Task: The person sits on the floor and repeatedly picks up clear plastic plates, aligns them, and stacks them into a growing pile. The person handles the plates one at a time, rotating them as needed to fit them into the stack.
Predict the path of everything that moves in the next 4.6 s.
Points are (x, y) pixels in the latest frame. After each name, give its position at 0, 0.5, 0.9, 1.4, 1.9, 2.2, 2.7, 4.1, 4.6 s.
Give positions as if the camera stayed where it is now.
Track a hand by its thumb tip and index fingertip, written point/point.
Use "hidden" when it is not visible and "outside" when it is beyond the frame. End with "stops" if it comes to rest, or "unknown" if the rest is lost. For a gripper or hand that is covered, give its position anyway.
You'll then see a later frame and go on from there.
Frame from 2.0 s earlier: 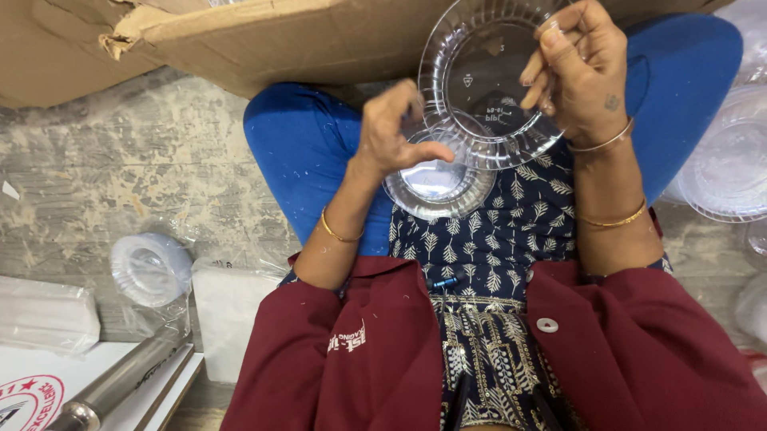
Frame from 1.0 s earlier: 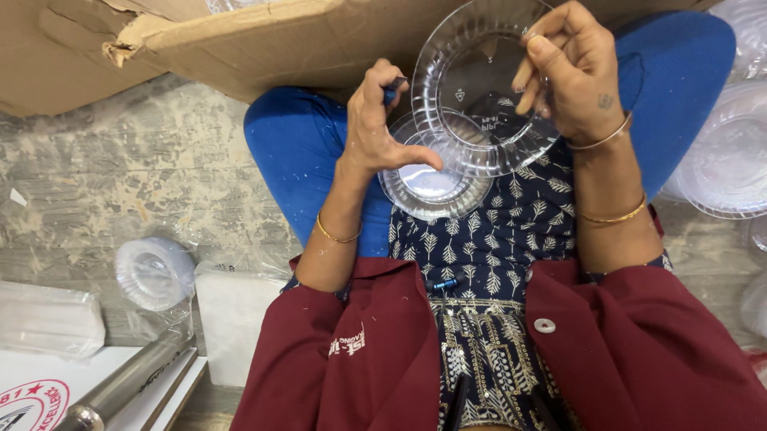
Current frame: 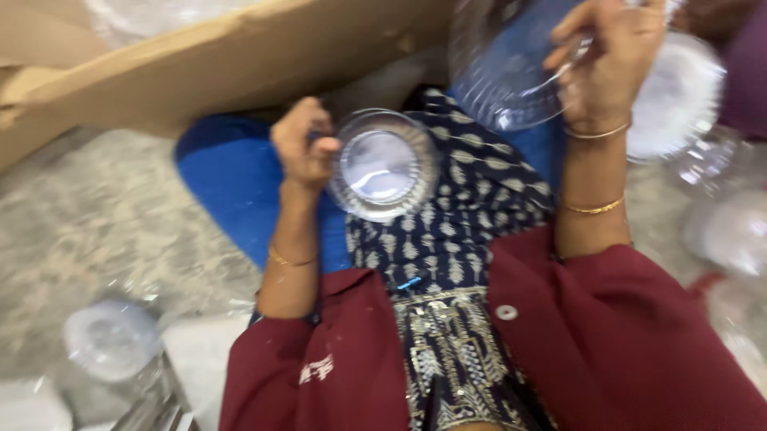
clear plastic plate: (518, 50) (660, 93) stops
small blue knife: (316, 135) (303, 120) hidden hidden hidden hidden hidden hidden hidden
left hand: (335, 144)/(327, 124) (313, 127)/(316, 123) (287, 119)/(300, 117) (292, 114)/(302, 114) (299, 111)/(310, 113) (300, 104)/(310, 108) stops
right hand: outside outside outside/(548, 409) outside/(641, 410) outside/(595, 390) (728, 426)/(685, 339) (633, 378)/(613, 347) (400, 128)/(392, 102) (391, 131)/(394, 102)

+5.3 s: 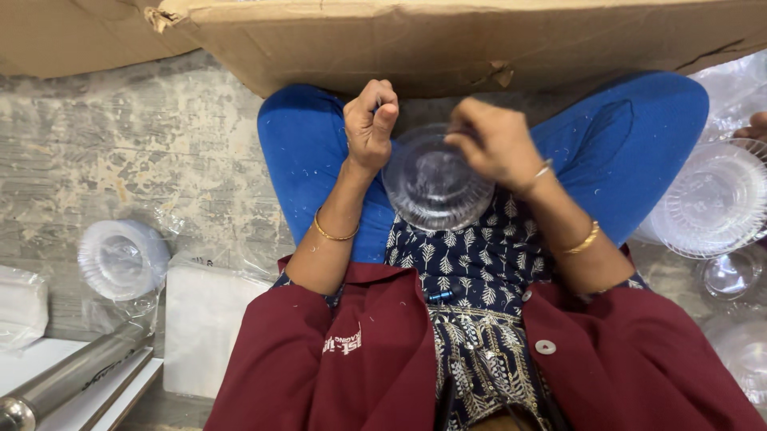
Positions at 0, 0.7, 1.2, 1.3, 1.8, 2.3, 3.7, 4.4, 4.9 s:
clear plastic plate: (439, 175) (471, 145) (471, 127) (474, 127) (534, 85) (486, 92) (513, 100) (516, 98) (515, 91)
small blue knife: hidden (394, 121) (384, 124) (385, 124) (377, 111) (400, 119) (419, 109) (431, 116) (433, 118)
left hand: (393, 107)/(391, 112) (428, 114)/(429, 96) (417, 106)/(418, 87) (416, 107)/(418, 87) (414, 130)/(418, 80) (428, 101)/(422, 52) (458, 181)/(430, 103) (473, 185)/(432, 121) (480, 180)/(435, 123)
right hand: (453, 138)/(463, 122) (502, 101)/(512, 90) (521, 89)/(506, 88) (527, 87)/(506, 91) (595, 49)/(589, 56) (521, 82)/(527, 53) (540, 72)/(553, 31) (538, 72)/(553, 36) (544, 65)/(565, 32)

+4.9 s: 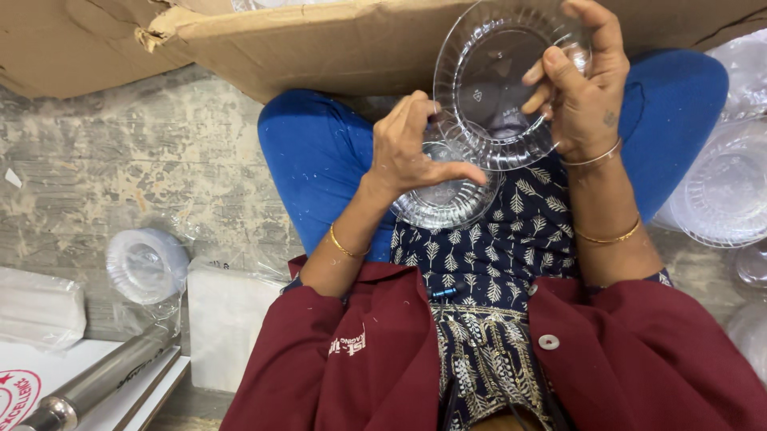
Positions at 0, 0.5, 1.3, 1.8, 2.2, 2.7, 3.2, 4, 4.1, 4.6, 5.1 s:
clear plastic plate: (512, 83) (522, 69) (516, 70) (518, 62) (519, 62) (518, 63) (512, 96) (517, 86) (518, 84) (518, 75) (518, 70)
left hand: (483, 175)/(434, 119) (486, 158)/(452, 139) (489, 158)/(437, 116) (493, 153)/(453, 131) (491, 152)/(445, 124) (494, 155)/(448, 127) (464, 183)/(424, 119) (481, 169)/(432, 131) (476, 167)/(432, 132) (484, 168)/(437, 123) (485, 158)/(438, 126)
right hand: (548, 50)/(569, 13) (562, 41)/(587, 7) (559, 45)/(588, 12) (560, 40)/(591, 3) (560, 39)/(590, 8) (557, 40)/(588, 5) (547, 62)/(562, 21) (555, 50)/(577, 12) (555, 51)/(575, 16) (557, 47)/(582, 11) (558, 44)/(586, 9)

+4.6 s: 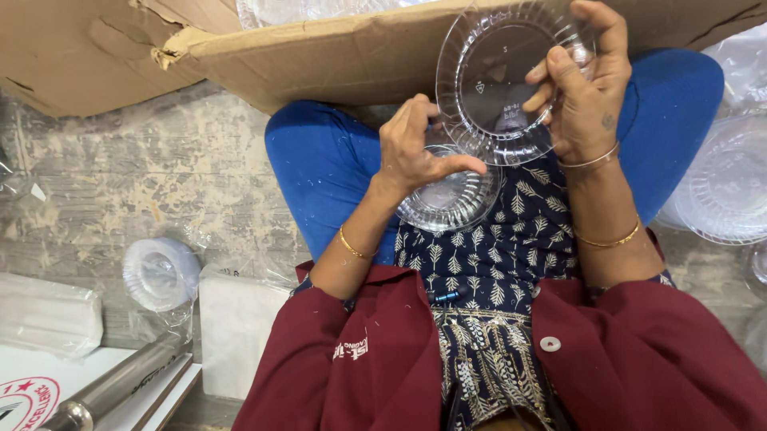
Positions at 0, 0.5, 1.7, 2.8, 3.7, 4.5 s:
clear plastic plate: (515, 78) (515, 73) (517, 72) (510, 138) (514, 129) (517, 109)
left hand: (484, 169)/(436, 127) (484, 160)/(437, 130) (484, 153)/(441, 129) (433, 135)/(431, 128) (461, 188)/(433, 137) (469, 168)/(433, 141)
right hand: (553, 49)/(576, 13) (553, 46)/(579, 11) (557, 44)/(587, 8) (526, 97)/(516, 62) (532, 87)/(526, 53) (543, 69)/(548, 37)

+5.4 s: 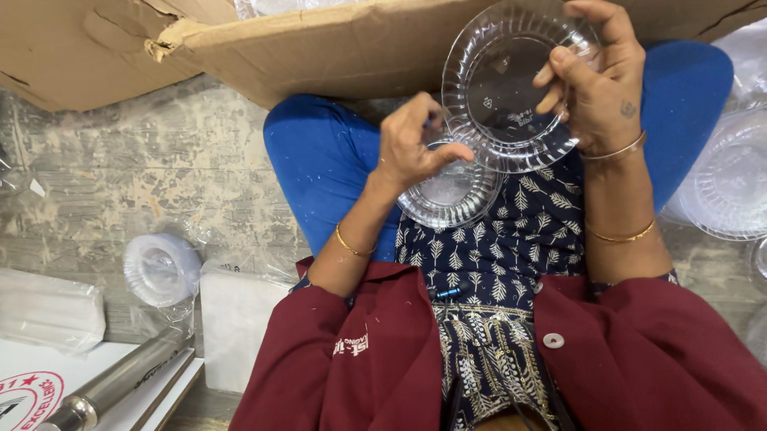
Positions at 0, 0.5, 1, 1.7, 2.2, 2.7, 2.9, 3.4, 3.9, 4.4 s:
clear plastic plate: (521, 84) (522, 82) (525, 79) (526, 75) (518, 102) (520, 96) (516, 106) (524, 94) stops
left hand: (473, 156)/(439, 125) (472, 153)/(445, 135) (487, 159)/(438, 123) (478, 156)/(433, 118) (469, 176)/(434, 106) (468, 173)/(440, 132) (465, 179)/(432, 110) (474, 173)/(439, 139) (476, 165)/(445, 136) (483, 172)/(450, 127)
right hand: (556, 53)/(570, 14) (556, 49)/(573, 11) (561, 43)/(581, 6) (559, 42)/(580, 8) (546, 62)/(556, 26) (548, 58)/(557, 22) (540, 67)/(546, 30) (551, 53)/(562, 19) stops

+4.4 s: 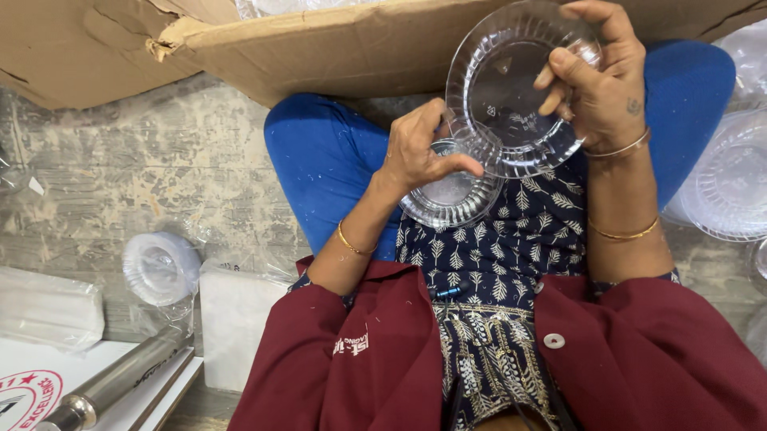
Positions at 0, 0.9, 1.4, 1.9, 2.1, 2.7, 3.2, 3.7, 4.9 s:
clear plastic plate: (524, 89) (523, 126) (524, 115) (529, 93) (529, 94) (528, 86) (529, 79) (533, 70) (760, 176)
small blue knife: hidden (435, 127) (433, 123) (438, 124) (438, 122) (437, 116) (436, 111) hidden (381, 135)
left hand: (484, 172)/(451, 126) (466, 186)/(439, 130) (464, 178)/(437, 127) (473, 176)/(439, 129) (482, 176)/(441, 125) (485, 167)/(441, 129) (483, 157)/(442, 121) (490, 156)/(459, 142) (400, 138)/(390, 134)
right hand: (555, 50)/(569, 16) (542, 84)/(540, 52) (546, 76)/(549, 42) (560, 56)/(572, 21) (559, 55)/(570, 22) (564, 51)/(580, 17) (567, 46)/(590, 9) (579, 29)/outside (470, 164)/(481, 127)

